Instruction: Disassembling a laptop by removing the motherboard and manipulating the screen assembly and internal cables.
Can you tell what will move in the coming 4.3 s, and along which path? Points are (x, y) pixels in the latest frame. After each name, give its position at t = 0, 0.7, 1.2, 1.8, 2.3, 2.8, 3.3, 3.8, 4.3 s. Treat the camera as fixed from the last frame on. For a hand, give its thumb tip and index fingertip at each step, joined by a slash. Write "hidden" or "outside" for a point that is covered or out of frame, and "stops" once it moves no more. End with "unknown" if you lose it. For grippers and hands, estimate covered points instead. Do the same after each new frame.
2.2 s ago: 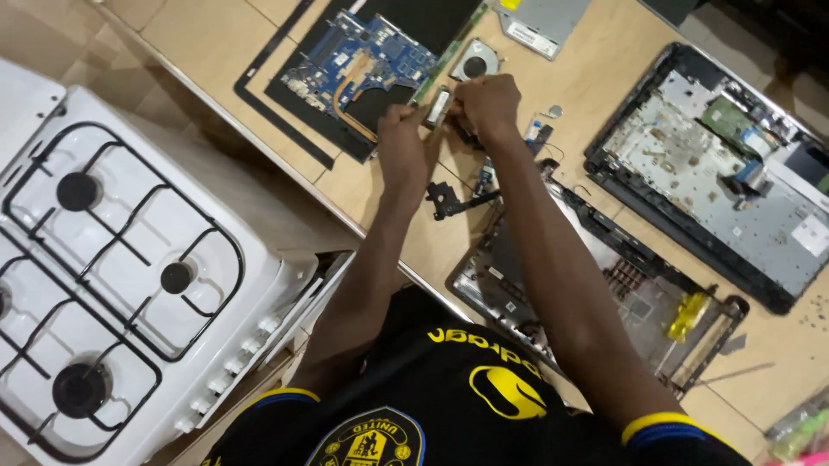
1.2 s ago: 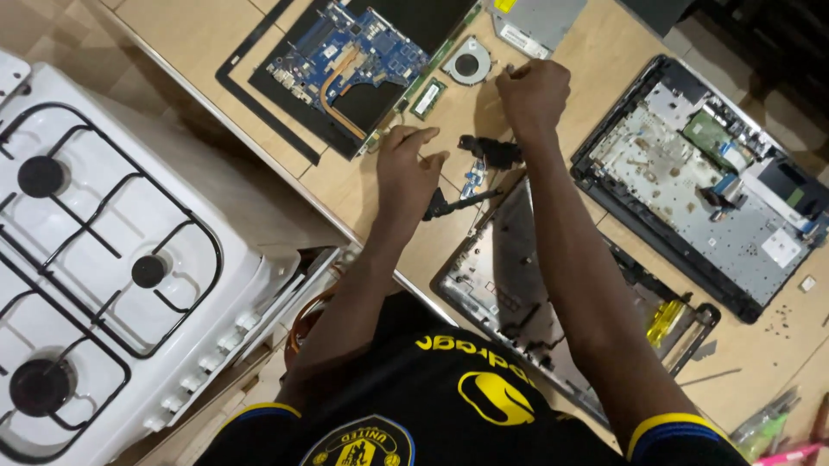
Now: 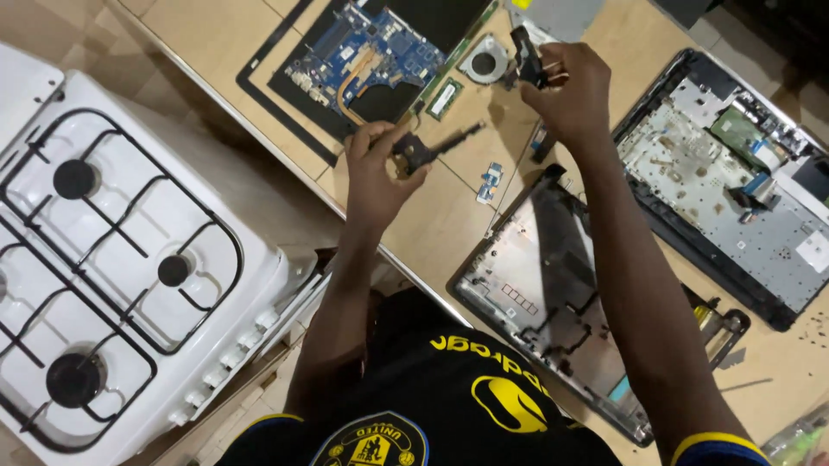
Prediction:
black hinge bracket with long arm: (416, 151) (414, 56) stops
black hinge bracket: (527, 58) outside hidden hidden hidden hidden hidden hidden hidden
small flat black strip: (543, 146) (543, 146) (543, 146) (554, 145) (481, 106) (470, 112) stops
small blue circuit board: (490, 183) (490, 183) (490, 183) (490, 183) (490, 183) (490, 183) (496, 185) (492, 184) (501, 142)
short blue-tipped ribbon cable: (538, 135) (538, 135) (538, 135) (538, 135) (539, 137) (541, 138) (541, 140) (547, 133) (532, 100)
left hand: (427, 164)/(409, 124) (427, 67)/(405, 32) (526, 165)/(518, 150) (511, 143)/(525, 129) (489, 216)/(484, 160) (501, 208)/(501, 154) (488, 213)/(508, 164) (490, 211)/(505, 165) (498, 170)/(514, 121)
right hand: (521, 79)/(541, 48) (479, 5)/outside (592, 129)/(585, 127) (535, 167)/(564, 143) (469, 125)/(491, 97) (557, 133)/(552, 114) (539, 154)/(548, 128) (545, 144)/(555, 123) (531, 104)/(544, 86)

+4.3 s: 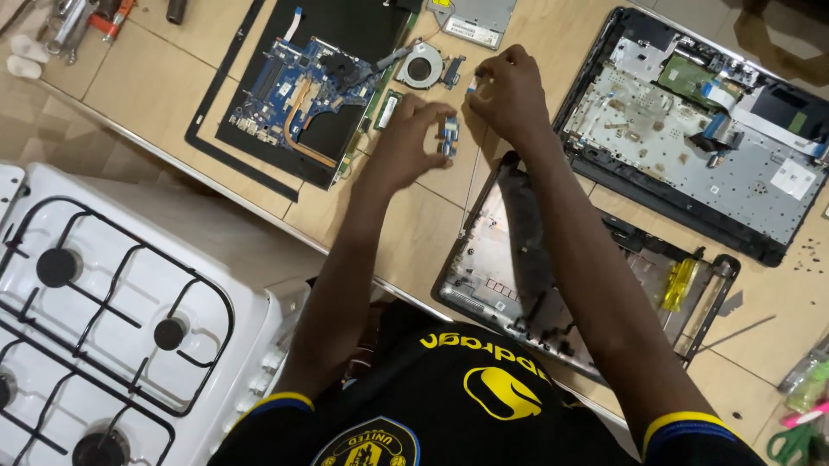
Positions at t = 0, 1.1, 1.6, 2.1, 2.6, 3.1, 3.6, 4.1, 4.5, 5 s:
small blue circuit board: (448, 136) (455, 119) stops
long thin white ribbon cable: (473, 175) (440, 156) (376, 175) (369, 184) stops
silver coin cell battery: (510, 103) (510, 103) (510, 103) (514, 109) (482, 96) (448, 83) hidden hidden hidden hidden
left hand: (450, 166)/(453, 114) (427, 202)/(424, 189) (349, 219)/(345, 208) (472, 182)/(463, 158) (464, 151)/(461, 137) (482, 164)/(482, 150) (545, 175)/(540, 165) (545, 165)/(537, 171) (545, 163)/(531, 156) (566, 179)/(564, 168)
right hand: (470, 92)/(479, 71) (483, 115)/(480, 113) (409, 157)/(403, 153) (510, 120)/(515, 99) (494, 109)/(510, 123) (464, 81)/(452, 84) (593, 184)/(597, 178) (562, 177)/(569, 172) (596, 164)/(598, 169) (597, 179)/(588, 179)

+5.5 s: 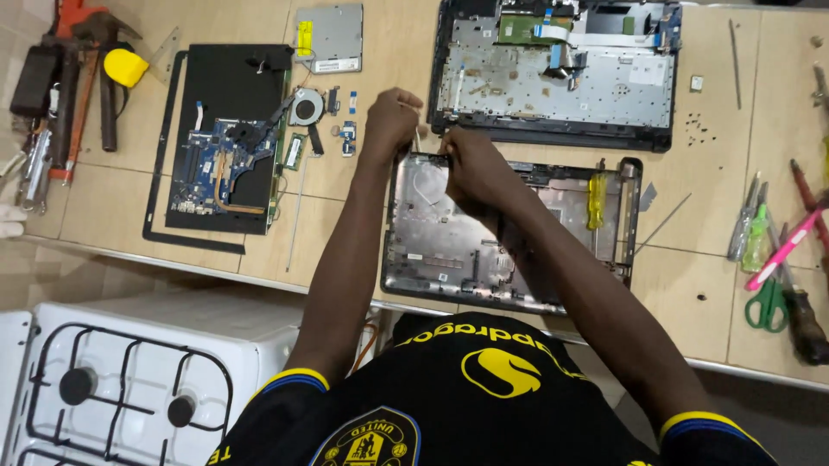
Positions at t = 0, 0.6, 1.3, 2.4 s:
long thin white ribbon cable: (426, 179) (372, 92) (341, 192) (333, 192)
left hand: (417, 119)/(424, 108) (294, 88)/(290, 73) (326, 245)/(315, 238) (449, 85)/(431, 84)
right hand: (450, 149)/(444, 153) (460, 145)/(450, 137) (359, 130)/(354, 129) (642, 103)/(668, 122)

